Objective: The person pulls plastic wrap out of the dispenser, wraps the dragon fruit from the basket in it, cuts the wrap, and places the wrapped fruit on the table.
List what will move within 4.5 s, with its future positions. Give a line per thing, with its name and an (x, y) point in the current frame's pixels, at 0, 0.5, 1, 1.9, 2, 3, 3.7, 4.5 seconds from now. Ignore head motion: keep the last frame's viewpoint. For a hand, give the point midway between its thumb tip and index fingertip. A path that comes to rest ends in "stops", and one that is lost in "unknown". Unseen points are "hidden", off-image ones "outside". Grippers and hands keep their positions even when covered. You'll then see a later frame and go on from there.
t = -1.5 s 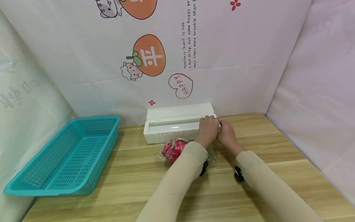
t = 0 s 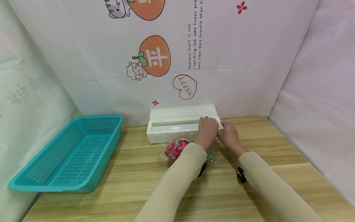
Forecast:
left hand: (218, 126) (217, 127) (215, 128) (209, 127) (206, 127) (188, 127) (176, 129) (166, 129)

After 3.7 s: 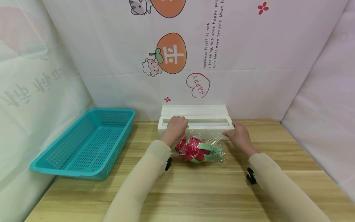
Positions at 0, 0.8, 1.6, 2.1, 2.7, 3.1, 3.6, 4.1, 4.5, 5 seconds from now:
small green slide cutter: hidden (178, 126) (165, 127) hidden hidden hidden hidden hidden hidden hidden
left hand: (187, 127) (177, 126) (165, 126) (161, 126) (166, 125) (169, 128) (172, 129) (171, 128) (171, 128) (170, 130)

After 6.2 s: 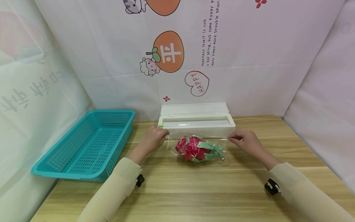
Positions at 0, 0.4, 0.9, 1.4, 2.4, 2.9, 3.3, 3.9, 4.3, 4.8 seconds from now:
dragon fruit: (197, 149) (197, 149) (197, 149) (197, 149) (197, 149) (196, 149) (196, 149) (196, 153) (196, 157) (195, 157)
clear plastic wrap sheet: (197, 146) (197, 147) (197, 148) (197, 148) (197, 148) (196, 149) (196, 149) (196, 152) (195, 156) (195, 156)
left hand: (170, 134) (169, 136) (168, 141) (169, 143) (184, 146) (189, 149) (188, 147) (186, 149) (186, 152) (183, 151)
right hand: (233, 139) (234, 144) (232, 149) (232, 149) (220, 143) (212, 149) (210, 150) (208, 153) (210, 156) (210, 156)

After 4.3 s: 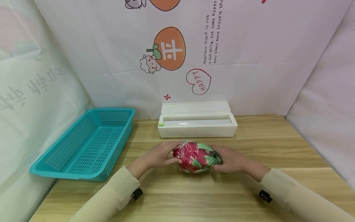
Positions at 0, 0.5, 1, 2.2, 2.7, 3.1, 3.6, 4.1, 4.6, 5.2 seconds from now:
left hand: (187, 151) (184, 151) (183, 149) (179, 149) (182, 156) (183, 156) (184, 156) (185, 153) (185, 149) (187, 147)

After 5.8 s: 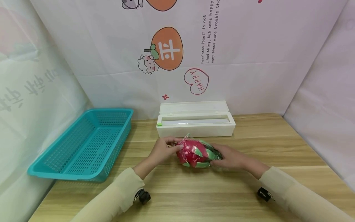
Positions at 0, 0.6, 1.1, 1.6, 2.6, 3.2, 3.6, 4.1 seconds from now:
right hand: (211, 154) (215, 157) (218, 162) (218, 156) (222, 159) (221, 157) (221, 156) unknown

